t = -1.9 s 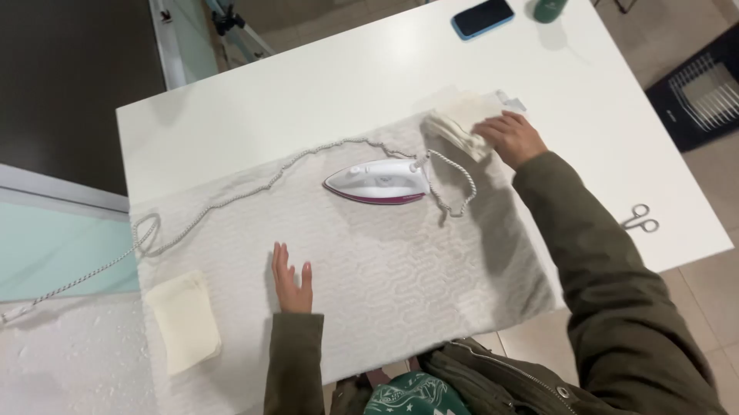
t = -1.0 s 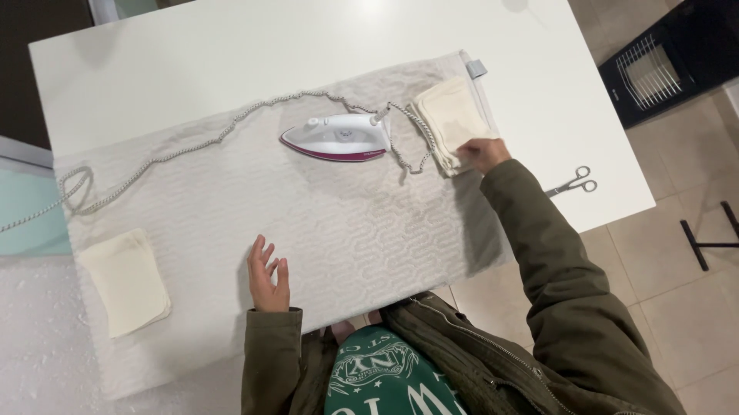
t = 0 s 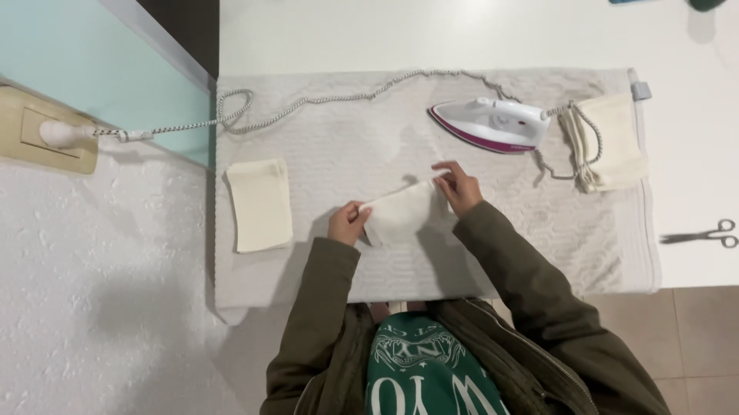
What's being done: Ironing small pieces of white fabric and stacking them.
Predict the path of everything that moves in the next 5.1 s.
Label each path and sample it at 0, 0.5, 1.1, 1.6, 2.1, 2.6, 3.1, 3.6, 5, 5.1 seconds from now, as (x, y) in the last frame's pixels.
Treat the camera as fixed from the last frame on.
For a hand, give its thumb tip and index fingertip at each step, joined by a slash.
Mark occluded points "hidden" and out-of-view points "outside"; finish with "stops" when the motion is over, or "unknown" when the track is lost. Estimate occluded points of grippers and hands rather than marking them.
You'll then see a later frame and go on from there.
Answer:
white and magenta iron: (493, 124) (466, 130) (408, 182) (409, 183) (406, 189) (397, 191) (386, 190) (379, 196) (371, 204) (370, 204)
small white fabric piece: (402, 212) (387, 207) (385, 210) (386, 211) (384, 210) (380, 212) (376, 211) (373, 216) (416, 181) (416, 181)
left hand: (369, 209)/(369, 209) (346, 204)/(346, 206) (355, 199)/(347, 203) (357, 199)/(352, 205) (357, 197)/(350, 202) (358, 198)/(352, 204) (356, 194)/(353, 200) (358, 193)/(354, 201) (352, 223)/(352, 218) (352, 223)/(353, 220)
right hand: (435, 178)/(434, 166) (472, 123)/(490, 113) (415, 177)/(432, 179) (413, 178)/(432, 180) (412, 183)/(429, 181) (406, 189)/(423, 186) (396, 191)/(414, 187) (388, 195)/(408, 194) (378, 198)/(398, 196) (377, 197)/(397, 193)

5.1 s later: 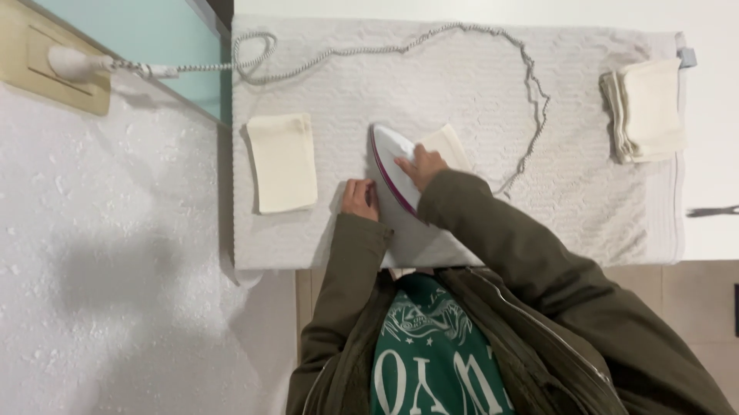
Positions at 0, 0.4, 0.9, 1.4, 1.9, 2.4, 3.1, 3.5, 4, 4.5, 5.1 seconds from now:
white and magenta iron: (400, 167) (399, 167) (395, 166) (397, 168) (403, 166) (413, 165) (424, 162) (426, 152) (435, 160) (445, 156) (451, 146)
small white fabric piece: (440, 146) (440, 146) (440, 146) (440, 146) (440, 146) (440, 146) (404, 177) (403, 174) (408, 173) (416, 173) (420, 168)
left hand: (370, 186)/(371, 183) (371, 189)/(372, 183) (373, 189)/(372, 183) (374, 189)/(374, 184) (376, 189)/(375, 185) (373, 191)/(373, 182) (398, 181)/(385, 154) (397, 181)/(383, 153) (403, 181)/(387, 153) (411, 177)/(402, 150) (411, 178)/(403, 149)
right hand: (396, 160)/(416, 157) (396, 161)/(416, 161) (392, 161)/(413, 160) (395, 163)/(416, 163) (400, 160)/(422, 160) (411, 156)/(431, 159) (424, 151)/(443, 149) (425, 141)/(445, 145) (433, 148)/(453, 150) (445, 143)/(465, 144) (451, 131)/(471, 138)

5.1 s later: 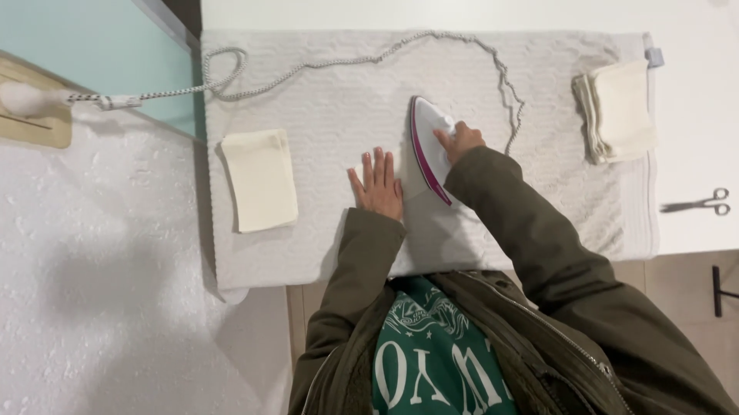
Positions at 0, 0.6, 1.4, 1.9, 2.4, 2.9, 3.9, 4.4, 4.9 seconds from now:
white and magenta iron: (435, 146) (436, 150) (480, 133) (494, 132) (486, 136) (435, 160) (388, 176) (381, 179) (384, 183)
small white fabric piece: (405, 171) (407, 172) (406, 174) (401, 178) (400, 177) (400, 182) (416, 152) stops
left hand: (397, 181)/(387, 153) (397, 180)/(386, 153) (378, 182)/(364, 158) (370, 170)/(365, 164) (387, 222)/(392, 213) (386, 213)/(373, 188) (365, 208)/(365, 192) (358, 206)/(359, 193) (357, 209)/(353, 198)
right hand: (435, 132)/(455, 137) (436, 136)/(456, 138) (480, 120)/(505, 116) (415, 151)/(412, 146) (485, 140)/(491, 122) (432, 154)/(454, 148) (387, 181)/(410, 175) (380, 187)/(403, 175) (381, 189)/(404, 178)

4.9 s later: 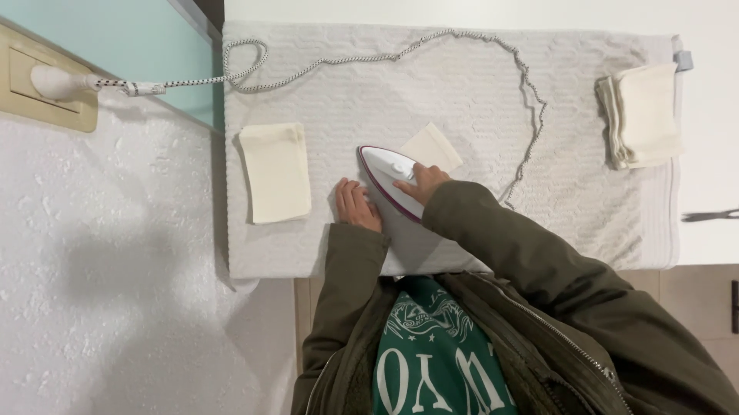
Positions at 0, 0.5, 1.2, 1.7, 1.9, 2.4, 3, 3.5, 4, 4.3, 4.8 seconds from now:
white and magenta iron: (395, 180) (395, 180) (404, 184) (400, 178) (398, 170) (413, 160) (428, 148) (439, 149) (442, 147) (443, 144) (445, 142)
small white fabric piece: (426, 151) (426, 151) (426, 151) (426, 151) (430, 145) (399, 188) (402, 181) (418, 171) (409, 178) stops
left hand: (367, 203)/(364, 192) (367, 205)/(363, 189) (367, 200)/(366, 192) (369, 200)/(369, 179) (373, 202)/(377, 184) (372, 200)/(377, 186) (370, 198)/(376, 186) (422, 178)/(403, 148) (386, 185)/(391, 176) (388, 187)/(388, 182) (374, 229)/(364, 236)
right hand: (392, 184)/(416, 175) (394, 178)/(418, 167) (403, 186)/(425, 174) (399, 178)/(423, 172) (399, 173)/(424, 167) (413, 160)/(434, 159) (431, 168)/(443, 148) (438, 143)/(462, 142) (441, 136)/(464, 142) stops

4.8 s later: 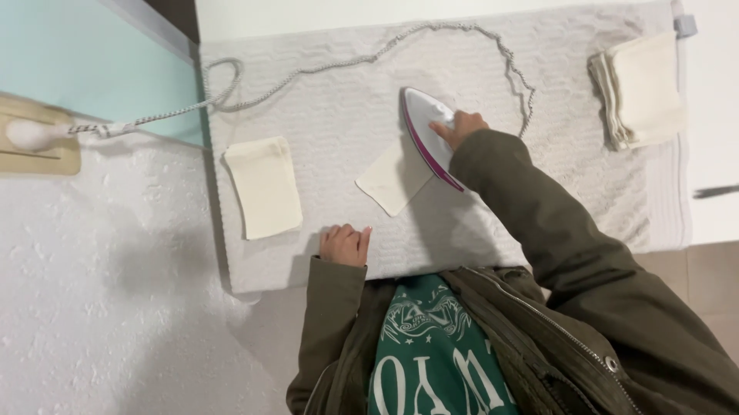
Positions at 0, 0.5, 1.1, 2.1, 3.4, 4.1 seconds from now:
white and magenta iron: (432, 135) (434, 137) (451, 133) (493, 133) stops
small white fabric piece: (396, 175) (408, 168) (411, 155) (382, 167) (335, 185) (325, 176)
left hand: (368, 231)/(359, 239) (413, 183)/(392, 154) (413, 182)/(390, 153) (361, 197)/(344, 185) (305, 224)/(288, 210) (408, 221)/(409, 195)
right hand: (432, 128)/(456, 131) (432, 128)/(457, 129) (449, 126)/(474, 128) (392, 134)/(396, 116) (294, 143)/(281, 125) (605, 133)/(618, 125)

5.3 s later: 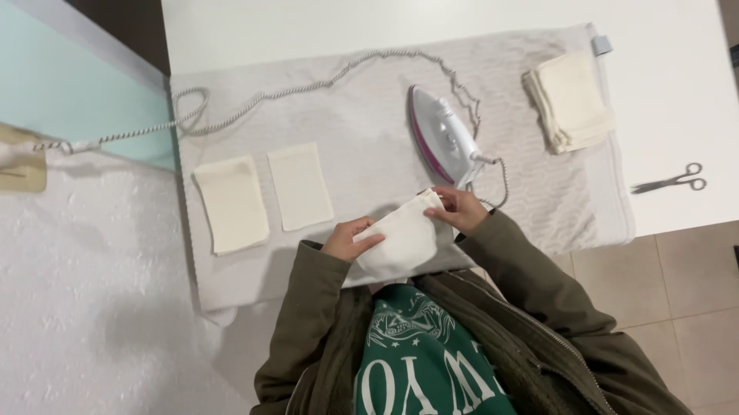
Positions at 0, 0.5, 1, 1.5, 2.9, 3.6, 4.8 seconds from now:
small white fabric piece: (400, 236) (390, 231) (391, 233) (391, 231) (396, 226) (399, 220) (379, 204)
left hand: (383, 239)/(381, 234) (354, 236)/(346, 224) (353, 234)/(348, 232) (352, 235)/(347, 234) (391, 207)/(391, 201) (397, 207)/(391, 198) (395, 215)/(389, 185)
right hand: (428, 213)/(425, 193) (411, 202)/(421, 188) (413, 202)/(420, 196) (412, 196)/(421, 192) (411, 219)/(412, 207) (396, 207)/(403, 200) (398, 187)/(406, 169)

